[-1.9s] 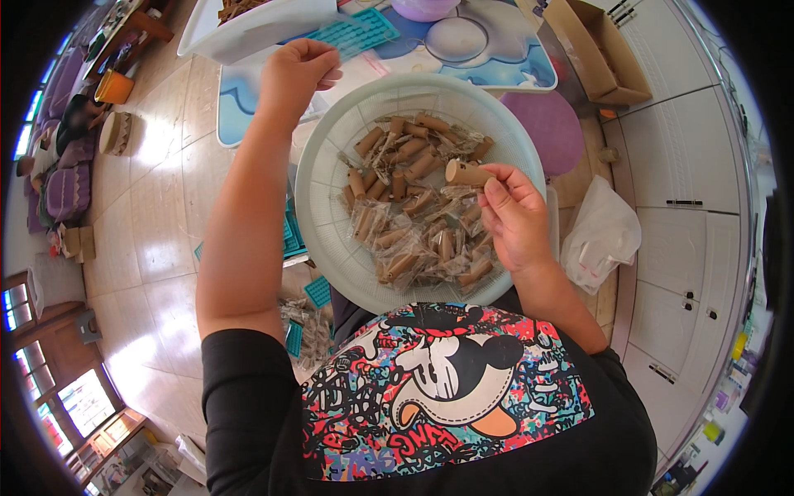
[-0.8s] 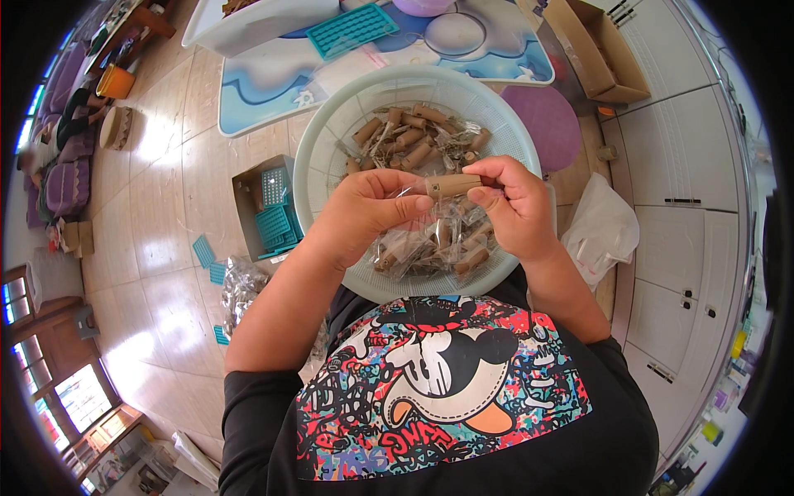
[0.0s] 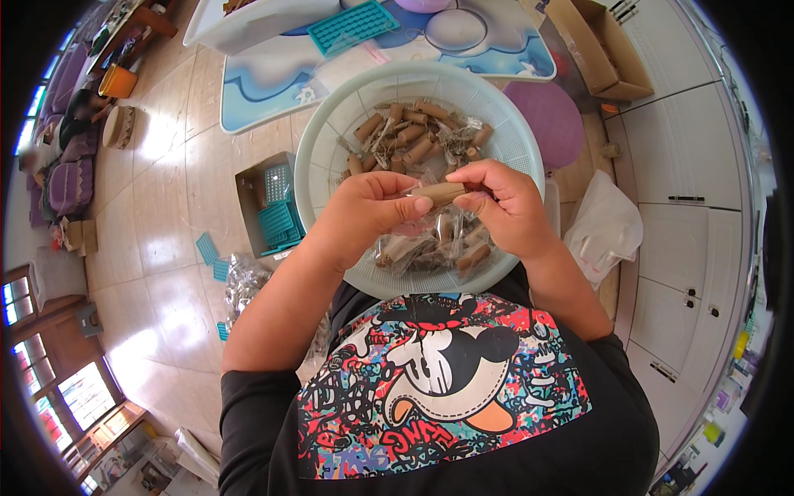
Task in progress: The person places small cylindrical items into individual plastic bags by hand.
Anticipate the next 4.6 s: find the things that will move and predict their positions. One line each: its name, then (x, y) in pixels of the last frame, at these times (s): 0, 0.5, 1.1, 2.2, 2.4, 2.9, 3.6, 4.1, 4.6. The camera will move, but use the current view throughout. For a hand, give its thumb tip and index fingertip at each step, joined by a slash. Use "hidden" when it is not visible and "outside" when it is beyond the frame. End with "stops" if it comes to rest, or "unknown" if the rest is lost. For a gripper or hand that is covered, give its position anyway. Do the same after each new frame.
brown cylinder: (438, 195) (432, 198) (422, 214) (448, 228) (450, 226) (457, 228) (432, 220) (422, 223) (430, 238)
small clear plastic bag: (419, 221) (421, 219) (426, 210) (447, 228) (448, 227) (452, 229) (435, 215) (423, 217) (431, 234)
left hand: (426, 207)/(425, 194) (424, 210)/(433, 186) (420, 191)/(433, 175) (436, 241)/(436, 223) (439, 237)/(438, 222) (439, 247)/(437, 227) (423, 219)/(416, 201) (404, 198)/(414, 187) (425, 214)/(433, 203)
right hand: (462, 198)/(455, 181) (454, 201)/(449, 181) (459, 171)/(460, 158) (448, 234)/(449, 221) (450, 228)/(452, 219) (455, 237)/(453, 216) (449, 206)/(444, 202) (449, 205)/(450, 184) (426, 194)/(427, 188)

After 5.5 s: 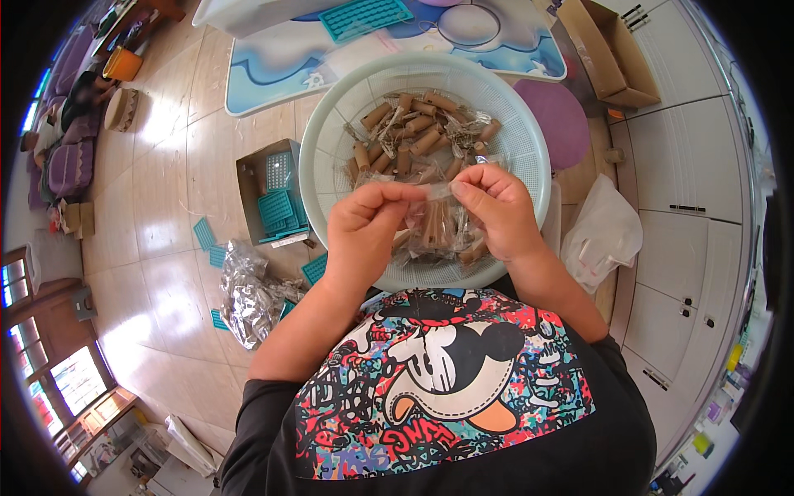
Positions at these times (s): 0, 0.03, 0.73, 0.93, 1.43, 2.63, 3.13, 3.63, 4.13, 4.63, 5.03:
brown cylinder: hidden hidden hidden hidden (465, 148) (403, 161) (432, 182) (448, 171) (475, 149) (470, 149) (467, 153)
small clear plastic bag: hidden hidden hidden hidden hidden hidden hidden (348, 57) (323, 64) (428, 172) (425, 177)
left hand: (403, 196)/(414, 191) (403, 198)/(414, 194) (432, 162)/(434, 159) (452, 167)/(438, 165) (473, 159)/(469, 145) (398, 163)/(402, 158) (429, 179)/(433, 174) (328, 46)/(309, 44) (318, 39)/(314, 33) (407, 167)/(400, 174) (403, 176)/(398, 171)
right hand: (460, 187)/(454, 187) (462, 187)/(454, 190) (628, 226)/(626, 227) (606, 289)/(603, 294) (584, 320)/(591, 312) (485, 158)/(483, 147) (451, 195)/(447, 163) (466, 176)/(464, 158) (487, 163)/(489, 141) (487, 166)/(495, 146) (483, 170)/(490, 150)

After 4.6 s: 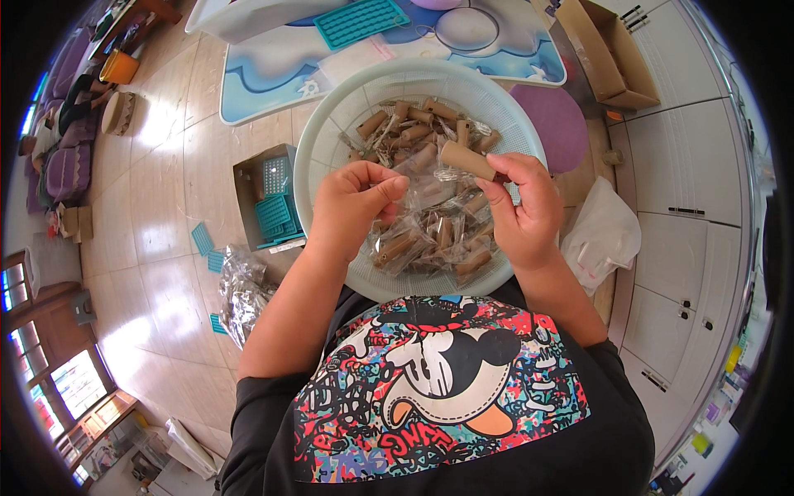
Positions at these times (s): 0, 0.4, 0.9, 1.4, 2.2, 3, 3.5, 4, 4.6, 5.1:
brown cylinder: (468, 161) (464, 165) (447, 209) (431, 209) (414, 224) (421, 219) (419, 223) (427, 234) hidden hidden
small clear plastic bag: (424, 184) (422, 190) (424, 244) (423, 233) (417, 224) (424, 217) (422, 218) (431, 227) hidden hidden
left hand: (403, 179)/(396, 185) (399, 189)/(394, 183) (433, 226)/(433, 217) (431, 223)/(432, 198) (411, 197)/(421, 189) (414, 196)/(423, 187) (402, 195)/(403, 194) (405, 214)/(416, 210) (457, 175)/(460, 165) (472, 161)/(466, 151)
right hand: (485, 178)/(493, 159) (481, 182)/(488, 163) (464, 212)/(457, 193) (450, 209)/(451, 193) (442, 221)/(440, 210) (493, 133)/(485, 141) (443, 195)/(438, 188) (470, 187)/(461, 185) (496, 239)/(494, 224) (540, 191)/(534, 188)

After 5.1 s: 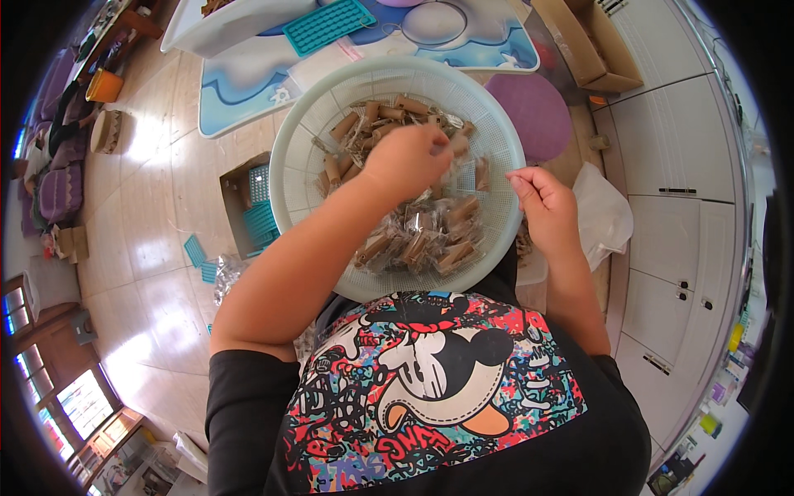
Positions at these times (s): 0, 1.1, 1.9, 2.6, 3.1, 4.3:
brown cylinder: hidden hidden hidden (423, 134) (416, 130) (404, 187)
left hand: (446, 155)/(440, 145) (364, 177)/(344, 142) (386, 188)/(395, 170) (384, 209)/(396, 191) (404, 148)/(406, 152) (389, 174)/(396, 174)
right hand: (517, 180)/(511, 177) (400, 172)/(411, 164) (418, 195)/(421, 176) (426, 145)/(427, 134) (415, 131)/(414, 124) (447, 173)/(440, 170)

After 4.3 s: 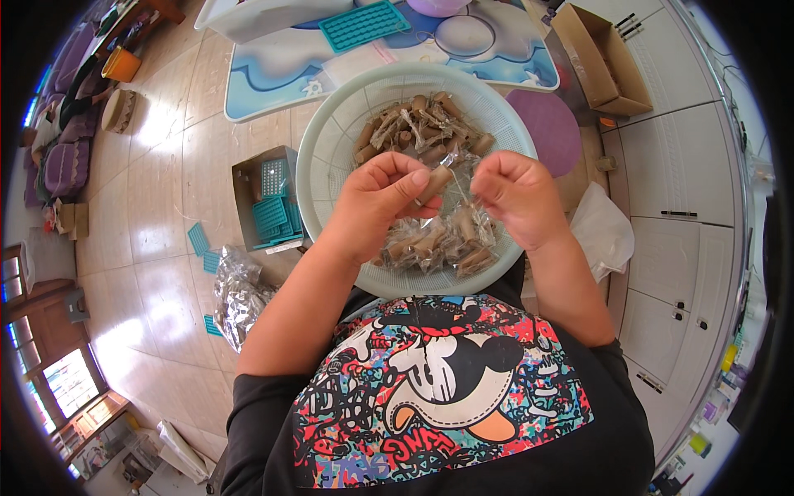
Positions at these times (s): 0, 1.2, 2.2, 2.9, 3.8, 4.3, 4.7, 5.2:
brown cylinder: (433, 186) (443, 173) (441, 184) (460, 162) (468, 147) (451, 163) (436, 190) (418, 206)
small clear plastic bag: hidden (342, 64) (342, 64) (309, 75) (424, 175) (421, 189) (419, 217) (419, 210)
left hand: (421, 172)/(425, 173) (402, 145)/(405, 139) (314, 66)/(307, 63) (292, 61)/(294, 62) (397, 179)/(396, 173) (404, 181)/(405, 177) (425, 198)/(432, 196) (421, 197)/(431, 184)
right hand: (475, 176)/(468, 173) (456, 172)/(454, 164) (455, 180)/(451, 172) (471, 165)/(469, 152) (470, 165)/(485, 141) (463, 176)/(474, 147) (452, 191)/(445, 167) (442, 198)/(439, 180)

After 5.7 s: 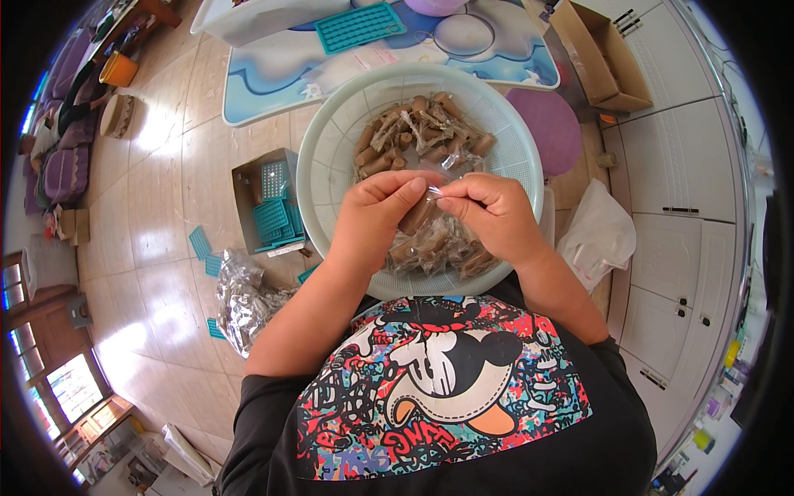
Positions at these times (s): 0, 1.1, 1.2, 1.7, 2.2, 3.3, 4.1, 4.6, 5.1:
brown cylinder: (418, 213) (426, 203) (426, 207) (431, 216) (431, 187) hidden hidden hidden hidden
small clear plastic bag: (421, 213) (428, 195) (427, 201) (434, 210) (433, 187) hidden hidden hidden hidden
brown cylinder: hidden hidden hidden hidden hidden (424, 163) (415, 176) (430, 180) (428, 185)
left hand: (421, 187)/(431, 177) (405, 179)/(411, 168) (406, 182)/(411, 172) (408, 194)/(415, 190) (415, 162)/(425, 145) (434, 174)/(426, 154) (413, 184)/(412, 171) (418, 177)/(423, 173) (412, 196)/(413, 173)
right hand: (444, 205)/(441, 190) (483, 161)/(471, 168) (452, 183)/(446, 181) (463, 180)/(456, 176) (512, 182)/(517, 170) (484, 150)/(478, 145) (485, 143)/(480, 152) (447, 194)/(451, 187) (446, 200)/(449, 174)

